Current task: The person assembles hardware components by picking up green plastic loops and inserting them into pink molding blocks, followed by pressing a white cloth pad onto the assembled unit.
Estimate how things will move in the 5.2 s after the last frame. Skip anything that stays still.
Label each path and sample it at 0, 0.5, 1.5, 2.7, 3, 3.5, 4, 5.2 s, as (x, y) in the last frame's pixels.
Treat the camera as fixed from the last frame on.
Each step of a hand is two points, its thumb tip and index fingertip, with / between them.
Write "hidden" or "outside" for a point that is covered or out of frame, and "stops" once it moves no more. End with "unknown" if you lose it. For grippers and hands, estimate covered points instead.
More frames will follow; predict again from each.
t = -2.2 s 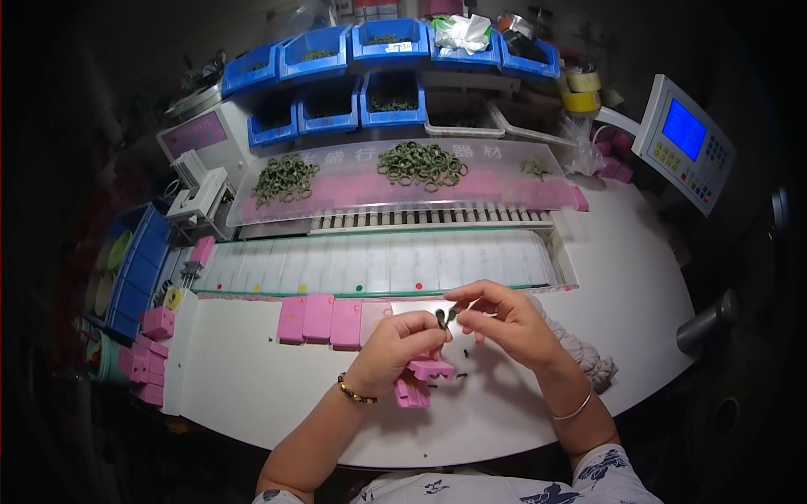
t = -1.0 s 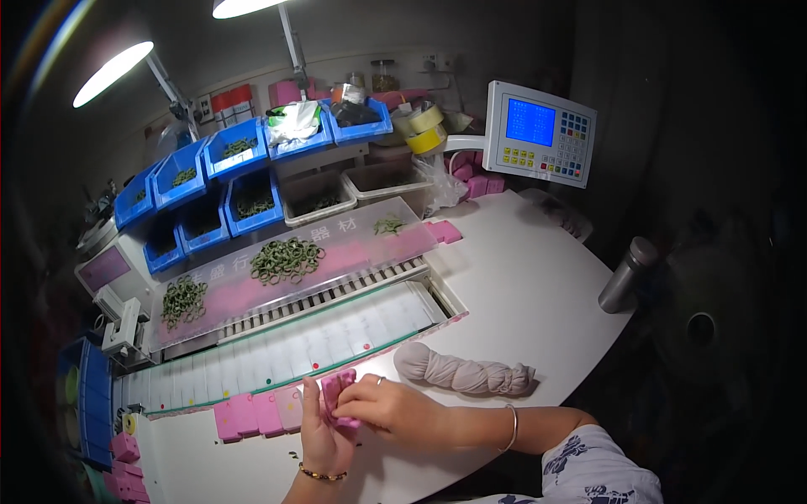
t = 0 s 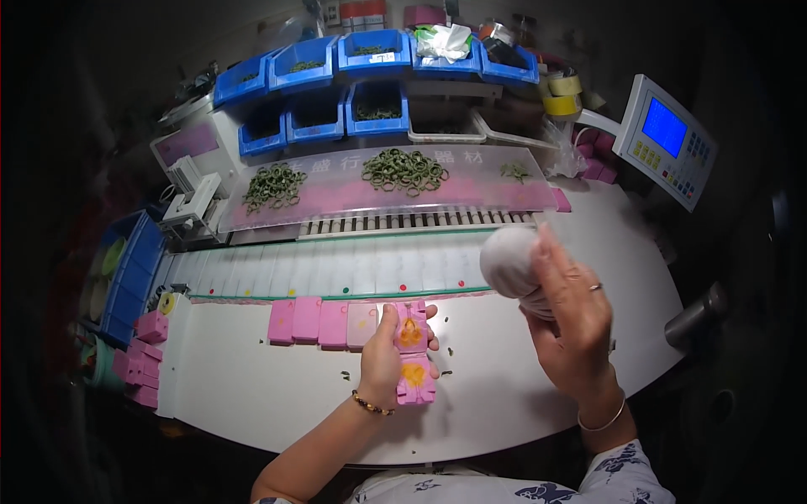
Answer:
bright pink molding block: (412, 353) (384, 338) (422, 372) (395, 327) (352, 348) (295, 252) (230, 257) (230, 257)
pale pink molding block: (362, 324) (362, 324) (362, 324) (362, 324) (362, 324) (362, 324) (410, 301) (404, 317)
white cloth pad: (525, 275) (453, 352) (546, 353) stops
left hand: (393, 301)/(435, 309) (353, 307)/(401, 292) (403, 326)/(427, 336) (409, 336)/(394, 317) (431, 348)/(409, 314) (312, 259)/(298, 251) (384, 282)/(410, 283) (387, 284)/(397, 279)
right hand: (528, 312)/(520, 265) (466, 375)/(427, 346) (436, 337)/(445, 329) (438, 334)/(449, 316) (437, 327)/(446, 312) (386, 350)/(380, 295) (419, 336)/(422, 266) (411, 367)/(407, 339)

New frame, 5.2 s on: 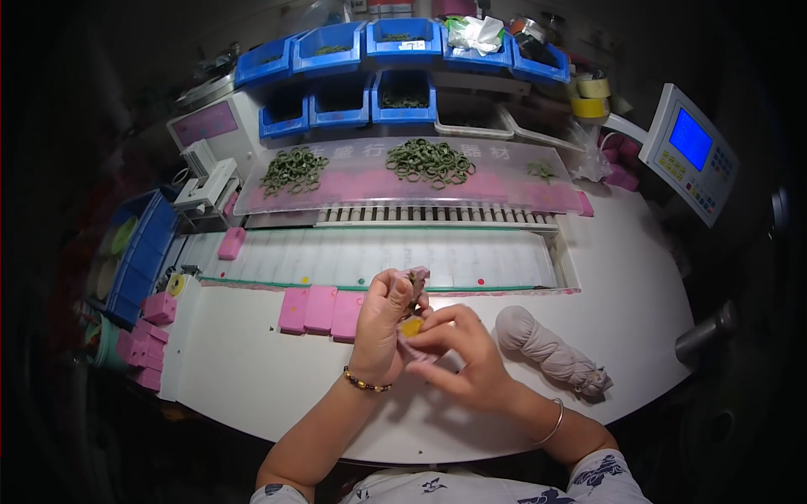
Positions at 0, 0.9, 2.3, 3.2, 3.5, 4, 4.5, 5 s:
pale pink molding block: (415, 315) (398, 334) (419, 374) (432, 378) (426, 389) (424, 342) (438, 350) (422, 350)
white cloth pad: (550, 352) (550, 352) (550, 352) (550, 352) (550, 352) (550, 352) (543, 325) (525, 333)
green plastic loop piece: (414, 306) (456, 311) (434, 315) (452, 318) hidden hidden hidden hidden
left hand: (400, 280)/(409, 275) (379, 274)/(406, 302) (436, 327)/(437, 335) (454, 335)/(450, 340) (458, 348)/(458, 345) (418, 296)/(438, 307) (412, 295)/(455, 302) (395, 300)/(424, 286)
right hand: (420, 367)/(418, 339) (462, 328)/(479, 320) (461, 322)/(453, 302) (468, 302)/(456, 305) (474, 268)/(473, 272) (532, 245)/(530, 222) (552, 338)/(538, 296) (520, 366)/(493, 334)

